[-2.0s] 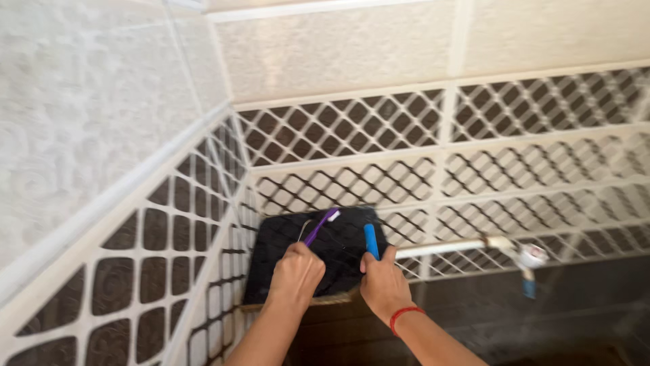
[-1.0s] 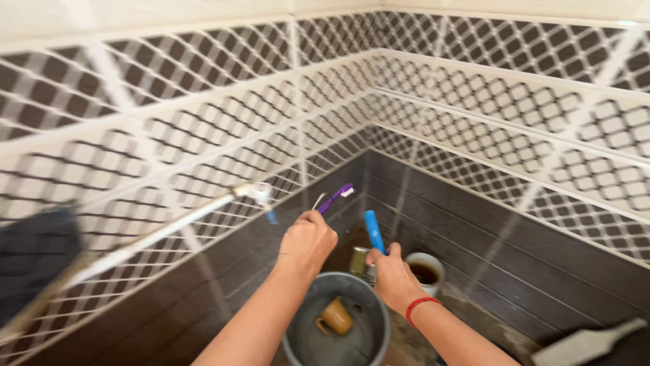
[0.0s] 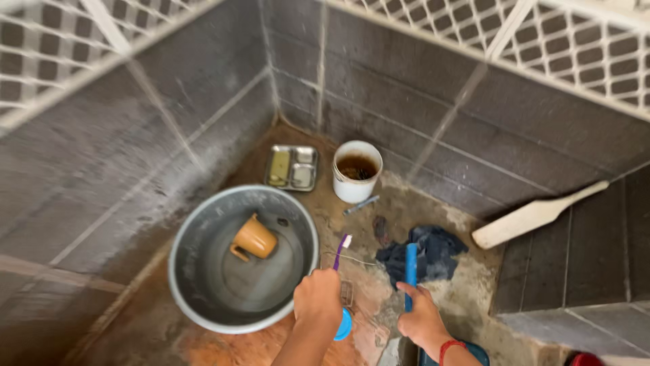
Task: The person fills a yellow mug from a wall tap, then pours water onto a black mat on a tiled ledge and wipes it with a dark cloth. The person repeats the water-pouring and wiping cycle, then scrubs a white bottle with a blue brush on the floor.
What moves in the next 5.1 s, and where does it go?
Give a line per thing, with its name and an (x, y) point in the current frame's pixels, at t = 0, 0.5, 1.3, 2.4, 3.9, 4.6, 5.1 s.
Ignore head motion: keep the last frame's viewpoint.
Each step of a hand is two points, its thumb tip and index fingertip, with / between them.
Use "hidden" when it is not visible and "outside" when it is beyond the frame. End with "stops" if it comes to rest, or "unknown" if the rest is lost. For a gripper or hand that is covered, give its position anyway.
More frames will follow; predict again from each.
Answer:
purple toothbrush with metal tongue cleaner: (340, 253) (338, 305) hidden (326, 285) hidden hidden hidden
blue stick-shaped handle: (411, 270) (375, 307) (342, 287) (331, 263) hidden hidden hidden
yellow plastic mug: (255, 239) (255, 239) (255, 239) (255, 239) (262, 231) (212, 215) (141, 192)
left hand: (324, 290)/(328, 290) (335, 326)/(330, 318) (334, 298)/(335, 296) (267, 303)/(268, 285) (234, 297)/(228, 280) (216, 254)/(199, 225) (156, 195)/(128, 199)
right hand: (406, 326)/(400, 287) (370, 356)/(365, 320) (343, 309)/(339, 297) (335, 293)/(331, 292) (264, 230)/(264, 229) (240, 223)/(226, 220) (177, 195)/(161, 190)

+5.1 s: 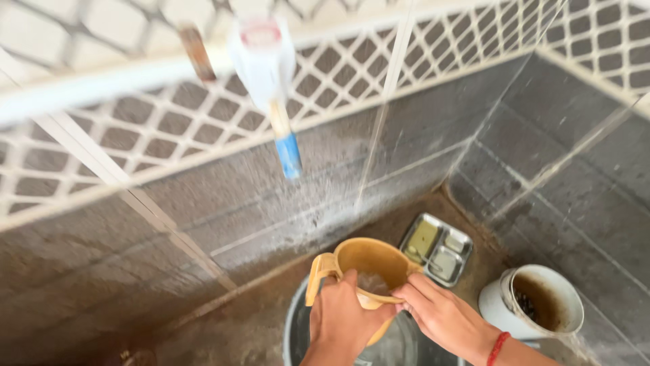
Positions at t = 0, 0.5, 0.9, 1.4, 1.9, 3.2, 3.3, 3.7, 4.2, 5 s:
yellow plastic mug: (370, 283) (268, 238) (261, 233) (270, 248) (249, 196) (262, 185) (264, 186) (264, 182) (240, 193) (142, 279)
white tap knob with red ring: (261, 43) (261, 43) (261, 43) (261, 43) (229, 67) (209, 55) (208, 52) (209, 46) (201, 39) (193, 33)
left hand: (400, 308)/(354, 284) (303, 213)/(246, 206) (303, 241)/(252, 243) (304, 265)/(256, 243) (292, 212)/(248, 207) (290, 214)/(247, 204) (292, 213)/(250, 204) (294, 210)/(252, 201) (271, 212)/(249, 197) (176, 303)/(129, 291)
right hand: (407, 307)/(396, 295) (416, 181)/(387, 118) (328, 209)/(298, 174) (218, 32)/outside (211, 74)/(209, 69) (221, 111)/(207, 95) (218, 109)/(207, 92) (213, 96)/(212, 84) (214, 66)/(211, 57) (254, 192)/(296, 182)

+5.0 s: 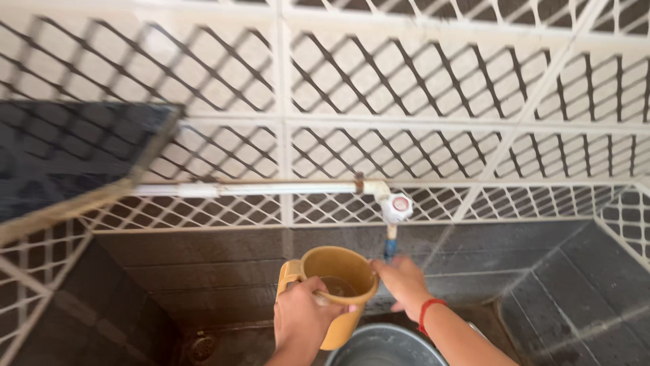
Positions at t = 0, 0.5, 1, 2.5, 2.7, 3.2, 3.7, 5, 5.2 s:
yellow plastic mug: (336, 293) (257, 251) outside outside outside outside outside outside outside
left hand: (352, 310)/(325, 295) (228, 309)/(203, 259) outside outside outside outside outside outside outside
right hand: (376, 264)/(394, 264) (313, 232)/(310, 237) (132, 58)/(130, 99) (58, 126)/(102, 102) (110, 126)/(163, 111) (62, 154)/(99, 123) (34, 166)/(78, 136) outside/(10, 155) outside

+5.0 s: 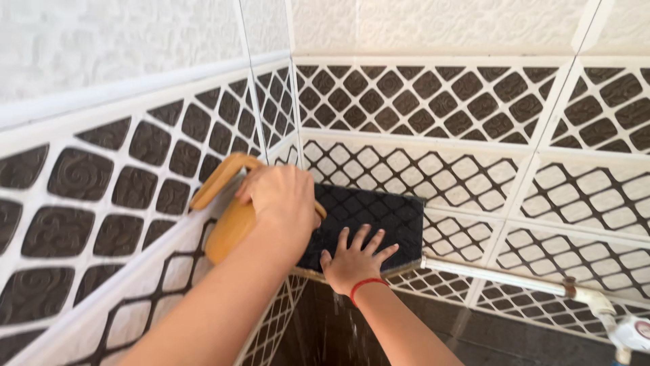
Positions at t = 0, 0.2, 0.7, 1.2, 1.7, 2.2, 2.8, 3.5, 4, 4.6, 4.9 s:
yellow plastic mug: (249, 216) (254, 217) (277, 202) (297, 179) (294, 176) (337, 173) (337, 166) (334, 184) (341, 186) stops
left hand: (300, 216)/(268, 188) (298, 219)/(279, 196) (312, 204)/(300, 186) (321, 193)/(315, 167) (325, 176)/(318, 151) (326, 199)/(306, 192) (355, 226)/(304, 190) (313, 231)/(290, 190) (312, 222)/(288, 205) (329, 247)/(313, 227) (303, 238)/(296, 219)
right hand: (326, 253)/(348, 229) (321, 249)/(336, 223) (321, 239)/(328, 222) (325, 250)/(328, 225) (328, 226)/(332, 220) (334, 227)/(342, 209) (364, 236)/(376, 214) (372, 243)/(363, 224) (386, 218)/(389, 203) (366, 248)/(370, 229) (377, 232)/(388, 213)

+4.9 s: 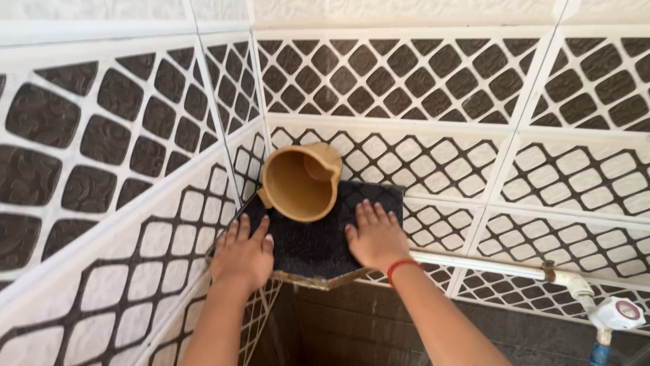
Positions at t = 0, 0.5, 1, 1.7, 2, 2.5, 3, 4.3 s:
yellow plastic mug: (303, 181) (303, 181) (303, 181) (303, 181) (306, 175) (319, 162) (505, 226) outside
left hand: (267, 237)/(260, 216) (313, 269)/(314, 245) (271, 272)/(254, 240) (276, 237)/(263, 190) (349, 217)/(321, 182) (338, 190)/(335, 185) (467, 276)/(451, 239) outside
right hand: (348, 225)/(360, 203) (327, 268)/(325, 240) (352, 260)/(371, 234) (372, 220)/(381, 204) (374, 222)/(382, 208) (374, 223)/(374, 211) (431, 289)/(433, 272) outside

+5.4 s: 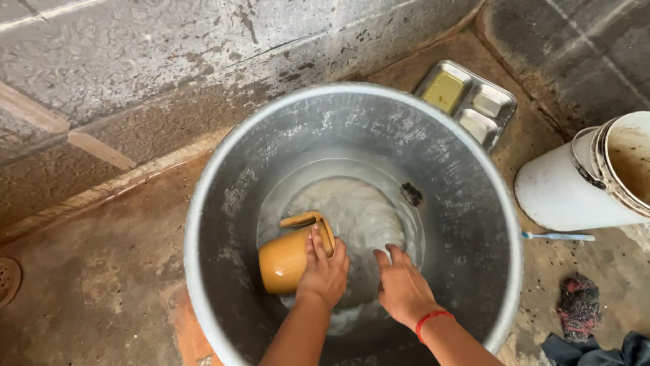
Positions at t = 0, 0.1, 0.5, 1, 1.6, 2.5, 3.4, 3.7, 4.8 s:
yellow plastic mug: (295, 258) (294, 261) (339, 280) hidden hidden hidden hidden hidden hidden
left hand: (340, 273)/(339, 248) (340, 276)/(337, 251) (334, 299)/(333, 285) (379, 232)/(327, 162) unknown
right hand: (389, 285)/(380, 251) (393, 290)/(380, 254) (415, 310)/(397, 255) (560, 194)/(504, 191) unknown

